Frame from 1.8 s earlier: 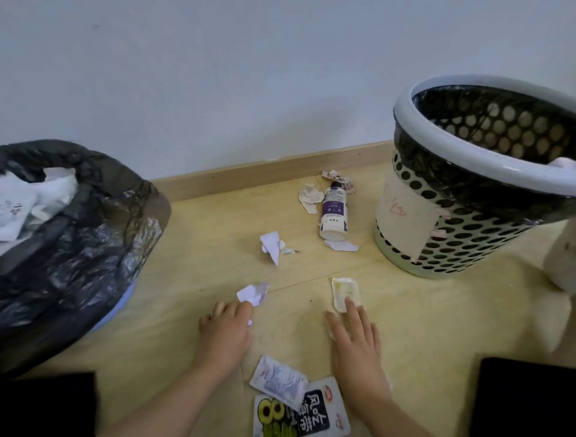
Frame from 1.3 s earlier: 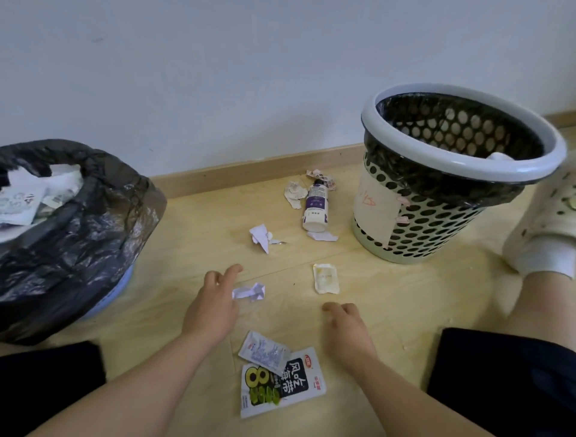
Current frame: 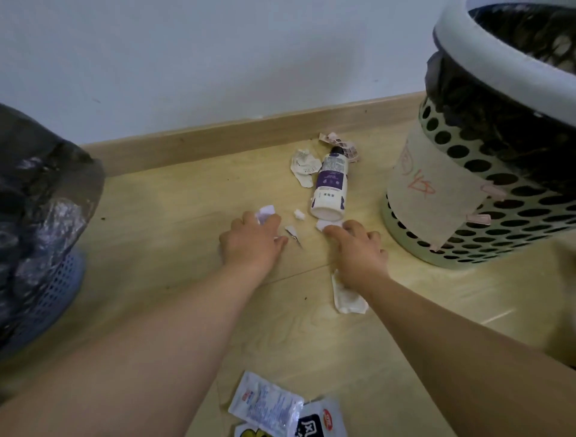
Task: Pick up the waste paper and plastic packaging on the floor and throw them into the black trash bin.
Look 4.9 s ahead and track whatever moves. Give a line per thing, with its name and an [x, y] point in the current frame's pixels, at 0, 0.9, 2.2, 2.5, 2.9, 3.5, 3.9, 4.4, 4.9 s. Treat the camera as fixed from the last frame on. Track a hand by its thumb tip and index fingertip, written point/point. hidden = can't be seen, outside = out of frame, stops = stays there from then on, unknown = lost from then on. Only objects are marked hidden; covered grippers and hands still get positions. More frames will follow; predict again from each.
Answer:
folded white paper scrap: [265, 214] [220, 305] outside outside outside hidden hidden hidden hidden
flat white paper scrap: [328, 225] [348, 310] outside hidden hidden hidden hidden hidden hidden
left hand: [281, 232]/[269, 220] [226, 309]/[216, 314] outside outside outside outside outside outside/[150, 401] outside
right hand: [343, 252]/[322, 225] [334, 300]/[334, 330] outside outside outside outside/[24, 218] outside outside/[258, 372] outside

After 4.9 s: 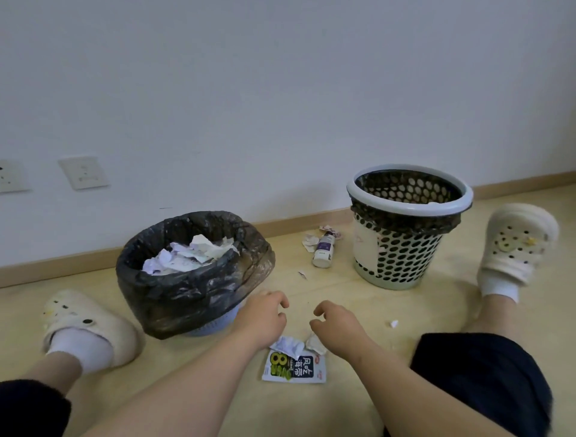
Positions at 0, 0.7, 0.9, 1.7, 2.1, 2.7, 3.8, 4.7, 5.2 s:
small silver-white sachet: [288, 347] [288, 347] [293, 349] [287, 346] [300, 371] [288, 340] [186, 229] [198, 250] [198, 250]
seaweed snack packet: [294, 367] [294, 367] [294, 367] [294, 367] [306, 370] [298, 343] [197, 235] [185, 251] [185, 251]
small yellowish sachet: [316, 344] [316, 344] [318, 339] [316, 346] [329, 350] [333, 334] [211, 235] hidden hidden
left hand: [281, 307]/[287, 299] [274, 326]/[282, 318] [275, 336]/[282, 331] [281, 328]/[287, 328] [303, 356]/[295, 357] [290, 327]/[285, 323] [192, 231]/[183, 220] [196, 273]/[195, 264] [192, 257]/[192, 245]
right hand: [314, 317]/[315, 309] [312, 339]/[314, 331] [315, 349]/[319, 341] [322, 341]/[311, 325] [327, 343]/[324, 333] [339, 326]/[335, 326] [213, 233]/[212, 220] [204, 265]/[209, 266] [209, 230]/[208, 231]

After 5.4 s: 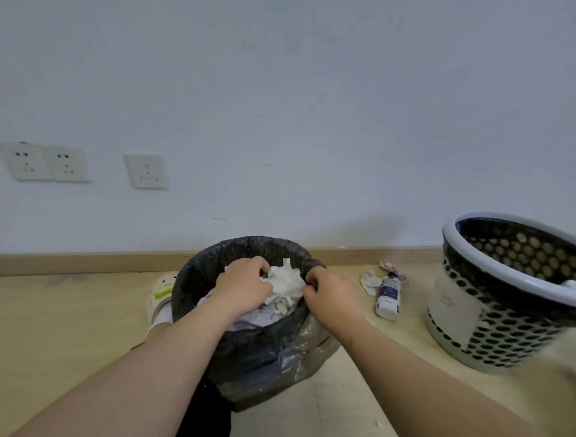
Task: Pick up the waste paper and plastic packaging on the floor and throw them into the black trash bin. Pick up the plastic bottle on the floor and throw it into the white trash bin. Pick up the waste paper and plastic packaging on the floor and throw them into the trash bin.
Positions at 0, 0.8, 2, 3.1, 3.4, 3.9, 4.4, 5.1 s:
white and purple plastic bottle: [389, 296] [389, 296] [389, 296] [397, 264] [442, 251] [547, 239] [522, 265] hidden
left hand: [267, 280]/[270, 266] [369, 317]/[375, 305] [371, 317]/[370, 299] [405, 270]/[394, 264] [443, 263]/[431, 243] [487, 248]/[473, 228] [502, 258]/[499, 249] [490, 251]/[487, 246]
right hand: [309, 281]/[303, 277] [409, 356]/[394, 345] [399, 301]/[405, 303] [411, 276]/[405, 270] [495, 225]/[484, 223] outside [545, 258]/[543, 253] [534, 260]/[522, 258]

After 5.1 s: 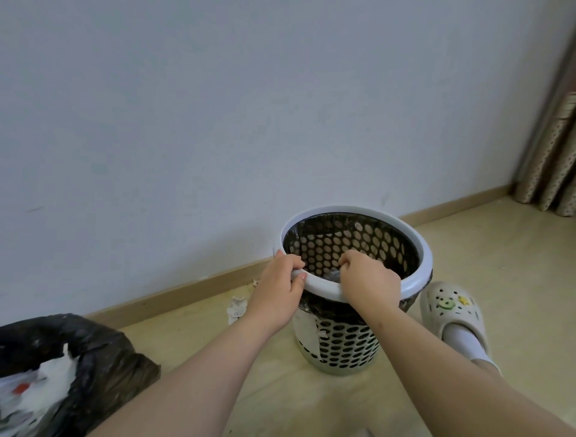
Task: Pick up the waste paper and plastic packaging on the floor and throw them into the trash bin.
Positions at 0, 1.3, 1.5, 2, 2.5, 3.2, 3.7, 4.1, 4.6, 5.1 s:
thin wrapper sliver: [224, 398] [224, 398] [224, 398] [227, 387] hidden hidden [364, 376] [341, 367] [323, 384] [241, 362]
tiny white paper wad: hidden [403, 347] [403, 347] [403, 347] [403, 347] [403, 347] [403, 347] [404, 341] [380, 382] [279, 359]
left hand: [303, 265]/[304, 258] [235, 327]/[236, 312] [233, 358]/[228, 334] [233, 389]/[231, 383] [288, 381]/[283, 386] [354, 395]/[369, 395] [361, 382]/[372, 378] [348, 369]/[349, 371] [326, 386]/[332, 388] [242, 362]/[248, 367]
right hand: [347, 263]/[340, 261] [278, 314]/[274, 312] [271, 358]/[269, 339] [258, 394]/[256, 361] [326, 373]/[324, 362] outside/[396, 424] [413, 374]/[410, 373] [405, 339]/[404, 334] [376, 378]/[379, 382] [275, 356]/[280, 362]

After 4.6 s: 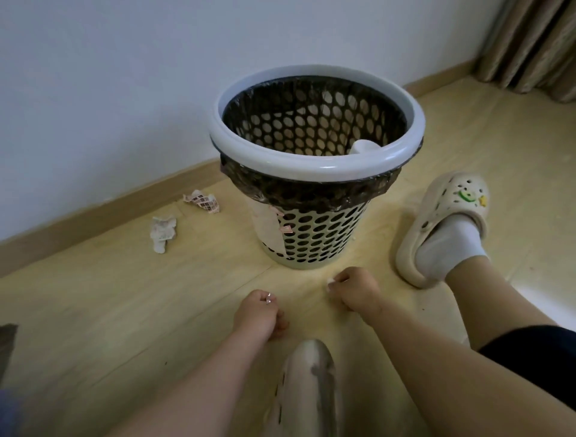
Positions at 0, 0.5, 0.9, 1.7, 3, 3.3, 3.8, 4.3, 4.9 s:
thin wrapper sliver: [268, 297] [139, 299] hidden hidden [104, 183] [221, 42] hidden hidden hidden
tiny white paper wad: [331, 284] [210, 282] [200, 234] hidden hidden hidden hidden hidden hidden
crumpled off-white paper: [162, 232] [162, 232] [162, 232] [157, 237] [178, 192] [259, 80] hidden hidden hidden
red-patterned crumpled wrapper: [202, 201] [202, 201] [202, 201] [202, 219] [208, 151] [317, 69] [315, 139] hidden hidden
left hand: [273, 298]/[279, 299] [163, 293]/[169, 298] [152, 240]/[161, 231] [164, 250]/[162, 250] [152, 170]/[161, 191] [240, 41]/[245, 71] [282, 92]/[274, 111] [276, 115]/[284, 119] [295, 158]/[284, 166]
right hand: [327, 281]/[331, 284] [206, 279]/[212, 285] [197, 229]/[199, 233] [201, 239]/[204, 232] [203, 170]/[217, 185] [313, 76]/[319, 99] [314, 119]/[324, 129] [333, 95]/[323, 107] [323, 141]/[320, 134]

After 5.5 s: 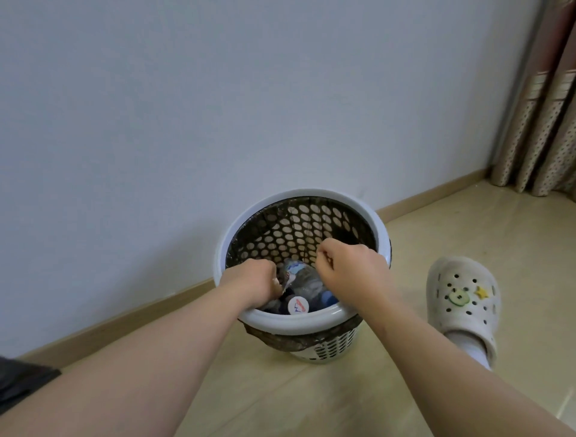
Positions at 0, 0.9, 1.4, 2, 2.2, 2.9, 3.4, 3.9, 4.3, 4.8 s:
thin wrapper sliver: hidden [182, 272] outside hidden hidden hidden hidden hidden hidden hidden
crumpled off-white paper: [284, 283] [196, 271] outside outside stops
red-patterned crumpled wrapper: hidden hidden hidden hidden hidden hidden hidden hidden [263, 286] [249, 277]
white perforated trash bin: [306, 278] [266, 319] [227, 344] [227, 344] [239, 340] [258, 358] outside [277, 436] [250, 342] [210, 333]
left hand: [283, 282]/[277, 286] [187, 267]/[186, 276] outside outside [141, 317]/[158, 291] [142, 336]/[130, 285] [164, 350]/[161, 346] [173, 341]/[169, 338] [166, 320]/[157, 322] [161, 323]/[151, 329]
right hand: [315, 246]/[317, 256] [238, 278]/[238, 298] outside [138, 315]/[132, 317] [208, 315]/[215, 329] [276, 296]/[261, 293] [274, 380]/[281, 346] [301, 353]/[295, 350] [283, 281]/[260, 272] [270, 275]/[252, 253]

